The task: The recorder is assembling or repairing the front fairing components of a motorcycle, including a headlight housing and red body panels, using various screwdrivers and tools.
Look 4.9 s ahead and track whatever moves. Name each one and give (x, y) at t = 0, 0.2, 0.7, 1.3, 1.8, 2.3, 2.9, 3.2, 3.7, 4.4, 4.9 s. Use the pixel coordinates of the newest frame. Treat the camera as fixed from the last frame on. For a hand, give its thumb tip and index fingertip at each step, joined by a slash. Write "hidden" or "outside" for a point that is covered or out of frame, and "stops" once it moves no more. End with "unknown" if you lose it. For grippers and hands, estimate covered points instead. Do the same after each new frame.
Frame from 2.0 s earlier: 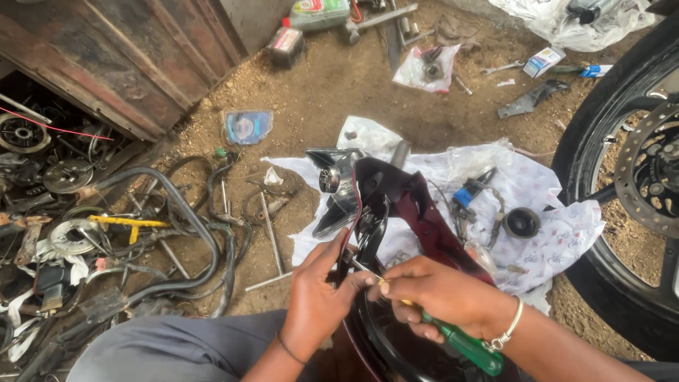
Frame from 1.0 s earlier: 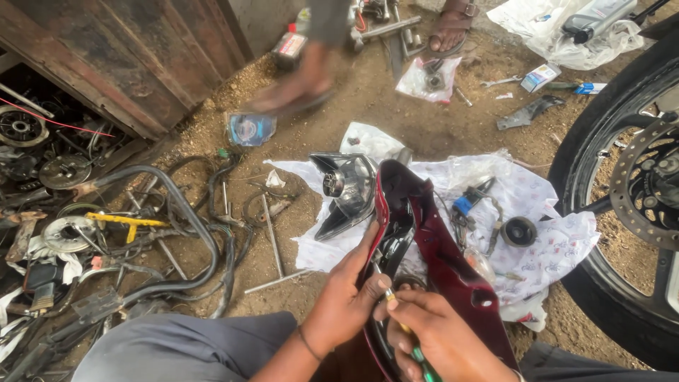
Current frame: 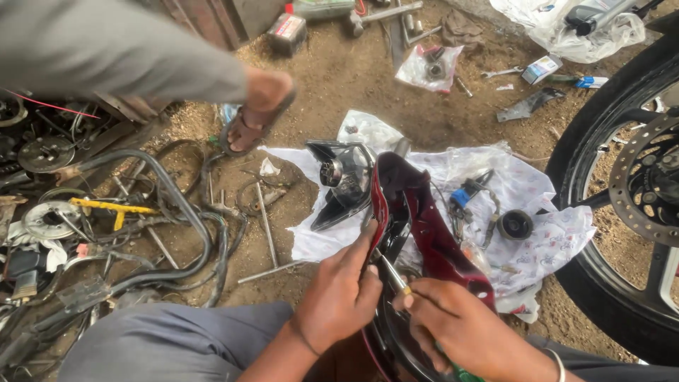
dark red headlight fairing with black visor: (426, 265) (424, 264) (412, 262) (410, 255) (416, 254) (418, 251) (420, 283) stops
green-handled screwdriver with yellow sleeve: (426, 320) (425, 320) (449, 307) (427, 312) (425, 311) (441, 306) (469, 297) (468, 304) (465, 307) (460, 316) (453, 301)
left hand: (372, 268)/(372, 217) (370, 273)/(370, 219) (401, 259)/(391, 206) (416, 272)/(384, 200) (413, 264)/(385, 196) (409, 257)/(385, 202) (430, 245)/(402, 187) (434, 254)/(405, 185) (434, 249)/(407, 188) (428, 253)/(402, 188) (428, 246)/(404, 189)
right hand: (410, 305)/(399, 311) (404, 301)/(396, 307) (416, 281)/(421, 303) (406, 288)/(402, 298) (406, 282)/(398, 297) (408, 279)/(407, 297) (430, 258)/(421, 284) (432, 261)/(423, 289) (429, 264)/(420, 290) (436, 278)/(428, 287) (430, 271)/(429, 284)

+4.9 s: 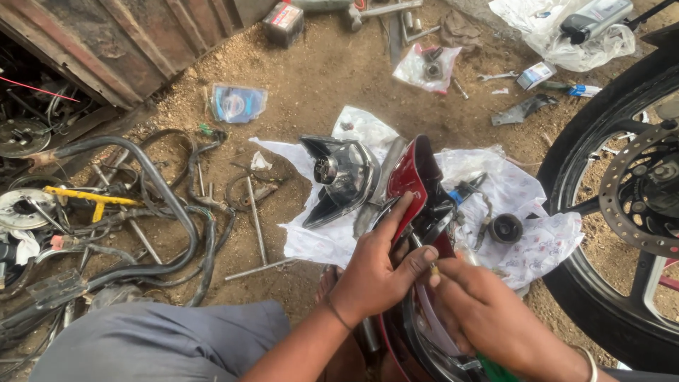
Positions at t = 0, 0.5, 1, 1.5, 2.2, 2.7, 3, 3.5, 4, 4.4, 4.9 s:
dark red headlight fairing with black visor: (424, 289) (426, 287) (440, 283) (435, 278) (431, 284) (433, 282) (435, 283) (433, 280) (440, 277) (437, 274) (425, 292)
green-handled screwdriver with yellow sleeve: (454, 308) (457, 310) (483, 298) (490, 269) (514, 228) (508, 215) (506, 209) (500, 206) (482, 164) (484, 176) (498, 239)
left hand: (435, 252)/(409, 191) (439, 248)/(412, 191) (442, 252)/(422, 197) (422, 252)/(398, 204) (422, 251)/(401, 214) (422, 248)/(402, 217) (422, 248)/(401, 217) (419, 248)/(403, 219) (417, 246)/(403, 223) (413, 245)/(400, 217) (404, 241)/(400, 215)
right hand: (433, 276)/(429, 289) (433, 278)/(430, 273) (446, 268)/(451, 269) (466, 272)/(464, 246) (450, 247)/(475, 235) (450, 240)/(471, 224) (451, 232)/(468, 215) (442, 229)/(470, 222) (434, 206)/(470, 192) (439, 220)/(468, 202) (471, 257)/(474, 245)

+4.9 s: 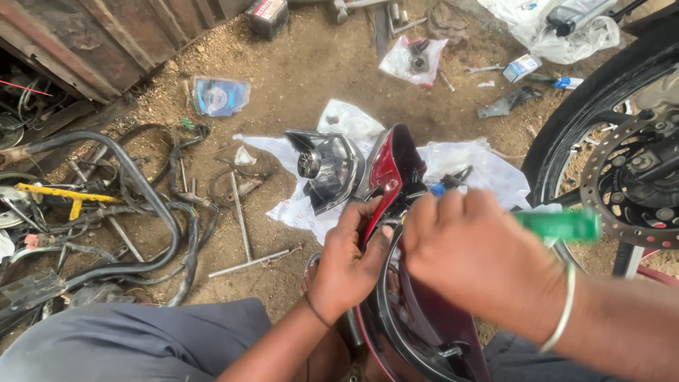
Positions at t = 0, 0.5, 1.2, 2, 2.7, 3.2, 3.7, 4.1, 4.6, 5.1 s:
dark red headlight fairing with black visor: (408, 278) (411, 288) (414, 278) (414, 279) (411, 280) (416, 280) (413, 276) (417, 269) stops
green-handled screwdriver with yellow sleeve: (477, 223) (431, 193) (471, 195) (462, 268) (455, 268) (473, 230) (467, 167) (446, 148) (438, 142) (510, 181)
left hand: (388, 229)/(383, 203) (384, 231)/(376, 216) (373, 234)/(377, 212) (408, 249)/(385, 205) (404, 235)/(381, 199) (409, 239)/(383, 204) (401, 237)/(387, 205) (402, 237)/(387, 210) (399, 235)/(383, 207) (378, 223)/(380, 205)
right hand: (452, 242)/(455, 229) (427, 257)/(420, 247) (423, 222)/(445, 211) (415, 253)/(437, 262) (409, 254)/(436, 272) (434, 230)/(452, 230) (412, 198)/(451, 188) (408, 202)/(428, 177) (408, 204)/(430, 173) (456, 208)/(471, 194)

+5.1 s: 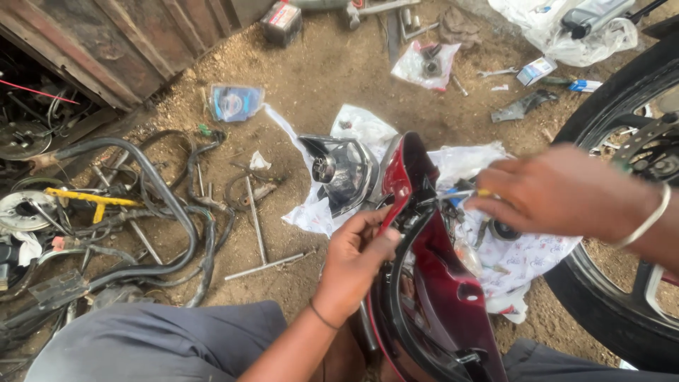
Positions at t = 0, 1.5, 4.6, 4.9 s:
dark red headlight fairing with black visor: (426, 272) (393, 282) (374, 248) (380, 240)
green-handled screwdriver with yellow sleeve: (525, 189) (580, 220) (511, 219) (486, 231)
left hand: (392, 228)/(394, 211) (338, 226)/(334, 191) (301, 265)/(282, 237) (312, 246)/(289, 223)
right hand: (470, 215)/(485, 201) (545, 234)/(531, 214) (491, 230)/(480, 227) (476, 238)/(470, 235)

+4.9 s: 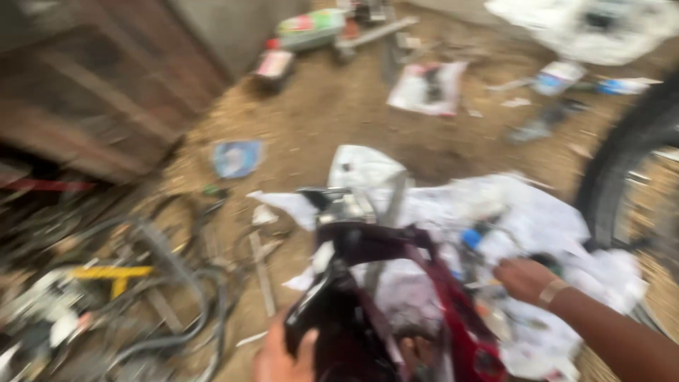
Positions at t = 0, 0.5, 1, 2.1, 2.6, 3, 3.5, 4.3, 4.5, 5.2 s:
dark red headlight fairing with black visor: (387, 313) (394, 327) (512, 368) outside outside outside outside outside outside outside
green-handled screwdriver with yellow sleeve: (520, 272) (606, 253) hidden outside outside outside outside outside outside outside
left hand: (311, 330)/(286, 304) (273, 340)/(257, 311) (366, 331)/(357, 298) (423, 340)/(447, 314) (483, 365)/(489, 369) outside outside outside outside outside
right hand: (509, 281)/(501, 277) (560, 253)/(556, 239) outside outside outside/(458, 375) outside/(458, 377) outside outside outside outside

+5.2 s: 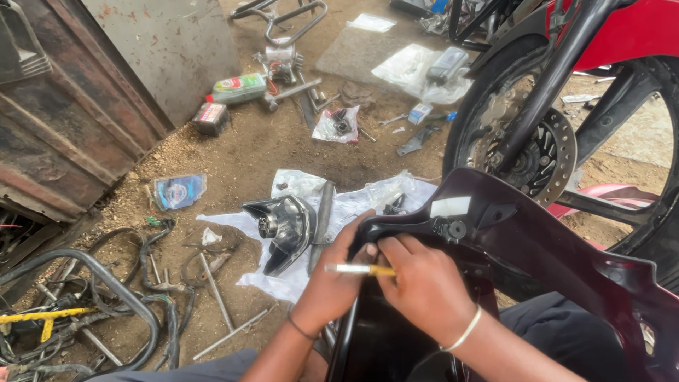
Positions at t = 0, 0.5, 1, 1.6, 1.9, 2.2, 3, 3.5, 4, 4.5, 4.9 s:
dark red headlight fairing with black visor: (493, 281) (493, 276) (494, 275) (503, 281) (501, 279) (503, 279) (505, 263) (513, 263) (505, 261) (494, 261) (488, 261)
green-handled screwdriver with yellow sleeve: (393, 273) (419, 266) (444, 307) (443, 295) (440, 291) (444, 291) (449, 287) (465, 284) (456, 282) (452, 281) (448, 280)
left hand: (375, 251)/(375, 214) (374, 250)/(362, 219) (375, 248)/(355, 215) (370, 248)/(351, 218) (369, 247)/(350, 218) (370, 246)/(351, 217) (373, 251)/(361, 217) (378, 254)/(362, 223) (380, 253)/(366, 221) (380, 247)/(372, 222) (369, 241)/(373, 220)
right hand: (378, 262)/(385, 250) (401, 275)/(398, 254) (451, 326)/(426, 273) (443, 315)/(419, 261) (440, 313)/(415, 260) (441, 308)/(416, 258) (441, 293)/(416, 265) (442, 286)/(430, 275) (447, 289)/(426, 259) (441, 288)/(428, 258) (437, 290)/(424, 256)

